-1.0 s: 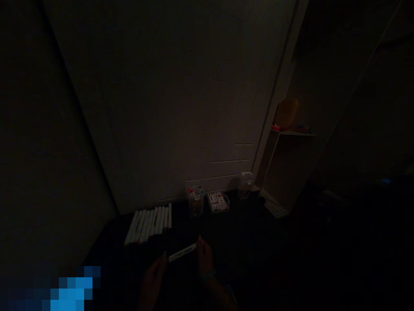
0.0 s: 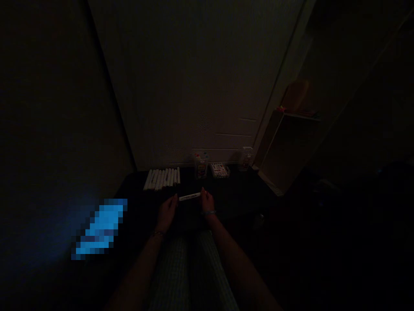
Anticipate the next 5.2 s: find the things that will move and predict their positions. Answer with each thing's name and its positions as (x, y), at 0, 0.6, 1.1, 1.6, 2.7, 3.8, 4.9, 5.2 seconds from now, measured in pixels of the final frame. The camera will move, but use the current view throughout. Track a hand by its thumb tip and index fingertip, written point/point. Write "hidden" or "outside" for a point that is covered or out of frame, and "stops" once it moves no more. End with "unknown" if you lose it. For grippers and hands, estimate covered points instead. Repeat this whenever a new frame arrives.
white marker pen: (190, 196) (190, 194) (188, 195) (189, 197) (189, 198) (189, 196) (205, 191) (189, 202)
left hand: (179, 197)/(180, 204) (179, 197)/(180, 203) (177, 196)/(179, 202) (175, 195)/(179, 202) (177, 198)/(179, 201) (178, 197)/(180, 199) (182, 198)/(184, 201) (180, 198)/(181, 193)
right hand: (204, 189)/(201, 197) (203, 188)/(201, 195) (202, 189)/(199, 197) (203, 190)/(201, 198) (204, 192)/(201, 200) (202, 190)/(200, 196) (209, 190)/(202, 192) (189, 203)/(186, 196)

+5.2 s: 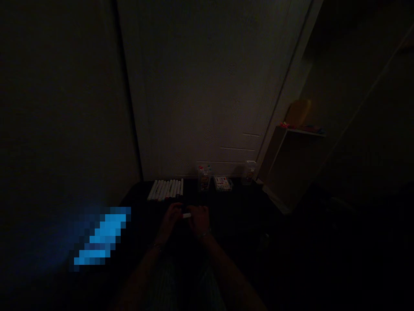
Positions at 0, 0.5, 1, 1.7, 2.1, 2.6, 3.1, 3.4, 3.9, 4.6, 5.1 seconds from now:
white marker pen: (190, 215) (202, 209) (198, 208) stops
left hand: (181, 210)/(183, 205) (195, 222)/(194, 209) (186, 211)/(184, 221) (182, 209)/(183, 213) (183, 209)/(184, 211) (182, 209)/(183, 216) stops
right hand: (189, 216)/(187, 209) (202, 205)/(198, 204) (209, 202)/(206, 207) (211, 204)/(207, 202) (210, 204)/(206, 206) (210, 205)/(206, 206) (207, 205)/(210, 202) (208, 205)/(208, 202) (210, 204)/(209, 202) stops

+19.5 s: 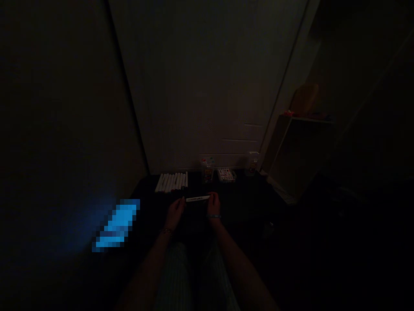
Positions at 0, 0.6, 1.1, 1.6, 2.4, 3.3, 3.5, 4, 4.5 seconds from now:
white marker pen: (198, 199) (198, 198) (205, 197) (211, 192) (192, 203) (195, 198) stops
left hand: (185, 200)/(186, 208) (185, 200)/(187, 206) (195, 205)/(196, 209) (199, 210)/(198, 209) (184, 199)/(186, 199) (183, 199)/(185, 198) (184, 199)/(186, 198) (183, 200)/(184, 207) (183, 199)/(185, 198)
right hand: (213, 196)/(209, 194) (213, 196)/(209, 195) (206, 196)/(203, 194) (207, 196)/(206, 192) (199, 207)/(198, 202) (209, 196)/(208, 194) stops

